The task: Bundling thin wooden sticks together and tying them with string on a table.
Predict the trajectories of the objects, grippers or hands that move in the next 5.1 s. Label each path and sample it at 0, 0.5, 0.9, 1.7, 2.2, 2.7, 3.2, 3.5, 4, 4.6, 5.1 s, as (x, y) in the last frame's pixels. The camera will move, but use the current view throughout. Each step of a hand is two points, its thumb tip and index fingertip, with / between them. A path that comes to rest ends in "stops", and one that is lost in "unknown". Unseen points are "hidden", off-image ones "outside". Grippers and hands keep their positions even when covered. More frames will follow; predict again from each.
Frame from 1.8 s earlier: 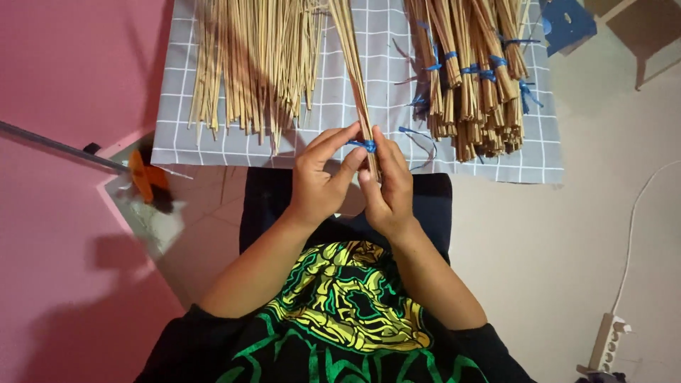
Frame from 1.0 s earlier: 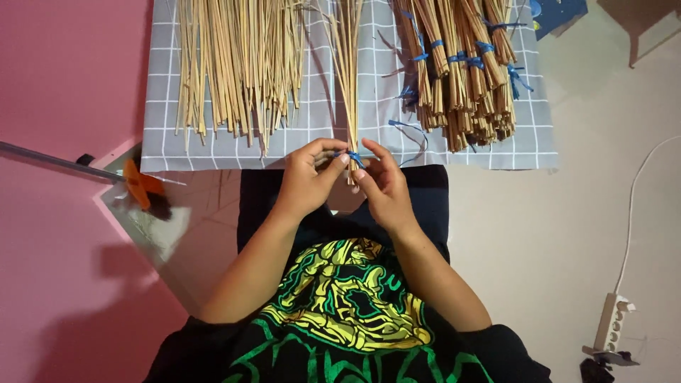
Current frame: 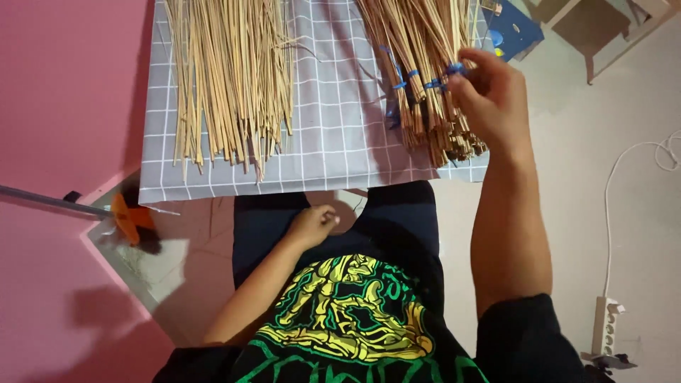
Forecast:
untied bunch of thin wooden sticks: hidden hidden hidden hidden (232, 57) (234, 42) (326, 51) (382, 41) (370, 51) (382, 49) (365, 51)
left hand: (338, 219)/(337, 216) (335, 218)/(336, 216) (333, 219)/(335, 213) (243, 67)/(224, 66) (235, 81)/(233, 92) (240, 55)/(238, 55) (339, 86)/(332, 84) (368, 105)/(366, 100) (348, 133)/(352, 130) (263, 95)/(266, 95) (232, 98)/(230, 94)
right hand: (453, 77)/(458, 50) (446, 77)/(445, 61) (418, 108)/(407, 93) (358, 216)/(351, 210) (360, 217)/(351, 210) (359, 216)/(350, 210) (382, 154)/(377, 142) (371, 77)/(361, 43) (353, 109)/(342, 99) (360, 108)/(352, 101) (359, 106)/(349, 110)

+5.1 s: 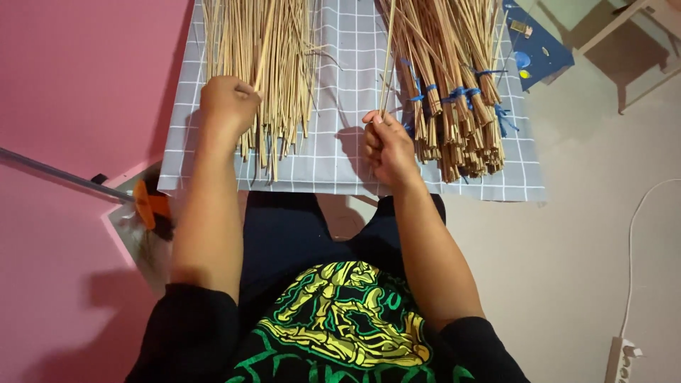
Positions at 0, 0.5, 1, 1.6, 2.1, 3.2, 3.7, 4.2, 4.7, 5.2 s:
untied bunch of thin wooden sticks: (388, 62) (403, 47) (386, 35) (432, 28) (377, 42) (426, 54) (444, 46) (437, 49) (425, 60) (445, 63)
thin wooden stick: (263, 59) (307, 52) hidden hidden hidden hidden hidden hidden hidden hidden
thin wooden stick: hidden hidden hidden hidden hidden hidden (264, 65) (298, 50) hidden hidden
left hand: (257, 98)/(256, 94) (311, 85)/(305, 81) (371, 126)/(367, 108) (327, 108)/(323, 110) (349, 106)/(319, 52) (356, 78)/(344, 56) (268, 97)/(265, 96) (284, 89)/(294, 83) (361, 135)/(367, 128) (288, 160)/(259, 151)
right hand: (377, 114)/(368, 117) (384, 109)/(373, 111) (374, 81)/(370, 96) (415, 80)/(406, 80) (359, 117)/(353, 122) (374, 108)/(361, 117) (377, 106)/(363, 112) (377, 107)/(360, 110) (372, 110)/(361, 114) (385, 104)/(376, 109)

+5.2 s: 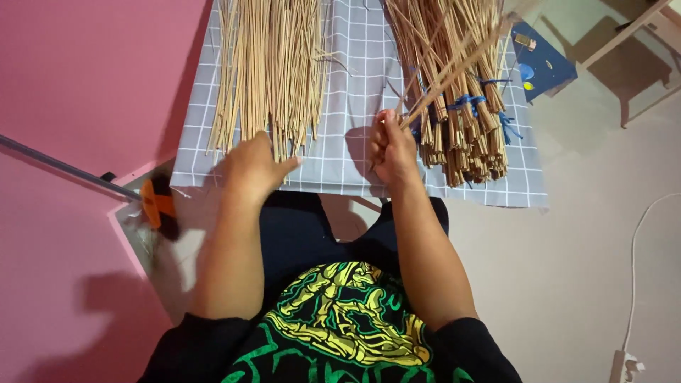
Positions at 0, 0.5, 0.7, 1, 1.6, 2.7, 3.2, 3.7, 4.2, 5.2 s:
untied bunch of thin wooden sticks: (452, 72) (461, 59) (458, 61) (455, 64) (445, 49) (372, 60) (371, 66) (363, 61) (380, 46) (281, 29)
small handful of thin wooden sticks: hidden (253, 58) (241, 49) (217, 31) (335, 42) hidden hidden hidden hidden hidden
left hand: (296, 161)/(269, 152) (243, 132)/(238, 125) (235, 122)/(224, 106) (206, 109)/(193, 84) (333, 114)/(341, 120) (398, 89)/(392, 108) (394, 74)/(373, 116) (373, 68)/(373, 104) (385, 109)/(398, 125) (309, 110)/(318, 137)
right hand: (392, 110)/(384, 115) (388, 112)/(377, 120) (386, 113)/(376, 120) (386, 112)/(375, 120) (372, 108)/(363, 101) (353, 132)/(358, 138) (354, 134)/(350, 127) (357, 131)/(351, 126) (371, 133)/(377, 159) outside

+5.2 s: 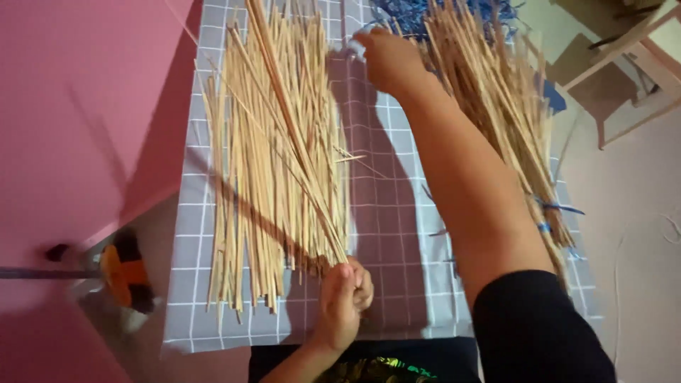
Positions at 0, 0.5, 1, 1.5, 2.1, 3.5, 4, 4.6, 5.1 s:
untied bunch of thin wooden sticks: (298, 154) (298, 155) (298, 149) (318, 193) (260, 206) (359, 230) (481, 209) (403, 193) (423, 200)
piece of blue string: (349, 49) (341, 47) (356, 47) (394, 155) (440, 202) stops
left hand: (346, 269)/(356, 295) (354, 275)/(358, 302) (353, 277)/(352, 302) (355, 279)/(354, 303) (295, 266)/(284, 271) (392, 288)/(392, 277) (451, 299)/(449, 290) (427, 273)/(416, 279) (447, 277)/(439, 274)
right hand: (373, 55)/(355, 34) (364, 66)/(347, 53) (367, 50)/(361, 47) (394, 147)/(414, 162) (363, 283)/(354, 262) (439, 266)/(422, 257) (461, 280)/(444, 273) (442, 282)/(433, 270) (422, 291)/(412, 284)

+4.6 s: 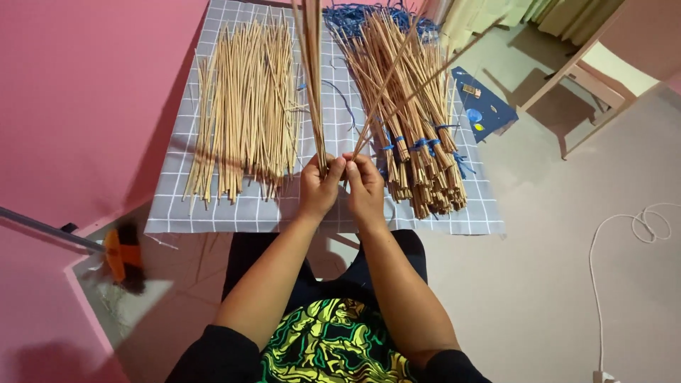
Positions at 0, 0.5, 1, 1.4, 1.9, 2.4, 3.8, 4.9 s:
untied bunch of thin wooden sticks: (315, 90) (327, 92) (325, 92) (366, 99) (287, 115) (386, 111) (401, 110) (429, 111)
left hand: (342, 158)/(338, 170) (349, 148)/(346, 151) (359, 166)/(349, 154) (354, 161)/(351, 172) (337, 151)/(343, 163) (359, 177)/(351, 170) (239, 143)/(242, 143) (311, 162)/(311, 161)
right hand: (352, 163)/(345, 153) (341, 175)/(333, 170) (344, 172)/(336, 168) (338, 178)/(336, 171) (354, 175)/(362, 156) (344, 156)/(332, 151) (356, 158)/(355, 182) (363, 158)/(358, 154)

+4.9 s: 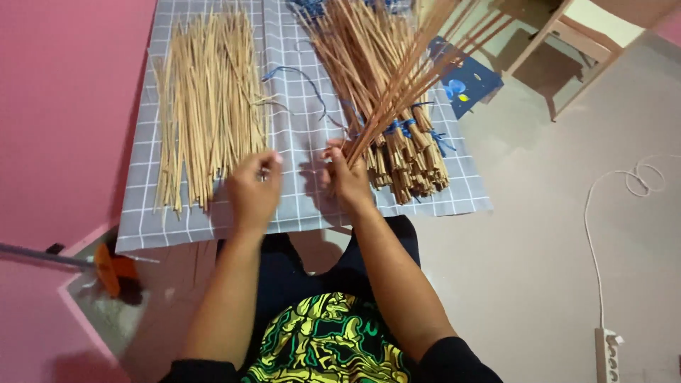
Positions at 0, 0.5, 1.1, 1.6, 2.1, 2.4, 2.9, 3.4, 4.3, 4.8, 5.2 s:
untied bunch of thin wooden sticks: (399, 90) (376, 90) (374, 89) (376, 87) (377, 91) (375, 96) (379, 93) (374, 92) (382, 102) (386, 100) (390, 100)
thin wooden stick: hidden hidden (205, 109) (260, 78) (344, 89) hidden hidden hidden hidden hidden hidden
left hand: (279, 160)/(278, 159) (232, 145)/(219, 142) (207, 144)/(211, 146) (248, 156)/(248, 149) (323, 178)/(324, 171) (324, 180)/(323, 177) (218, 141)/(204, 144) (200, 149)/(203, 150) (324, 182)/(327, 175) (213, 138)/(207, 138) (203, 148)/(212, 155)
right hand: (335, 149)/(330, 144) (332, 147)/(338, 173) (332, 148)/(341, 176) (337, 147)/(333, 169) (334, 155)/(318, 150) (329, 151)/(318, 158) (336, 148)/(340, 169) (335, 148)/(342, 171) (331, 151)/(327, 160) (346, 147)/(339, 163) (348, 145)/(339, 162)

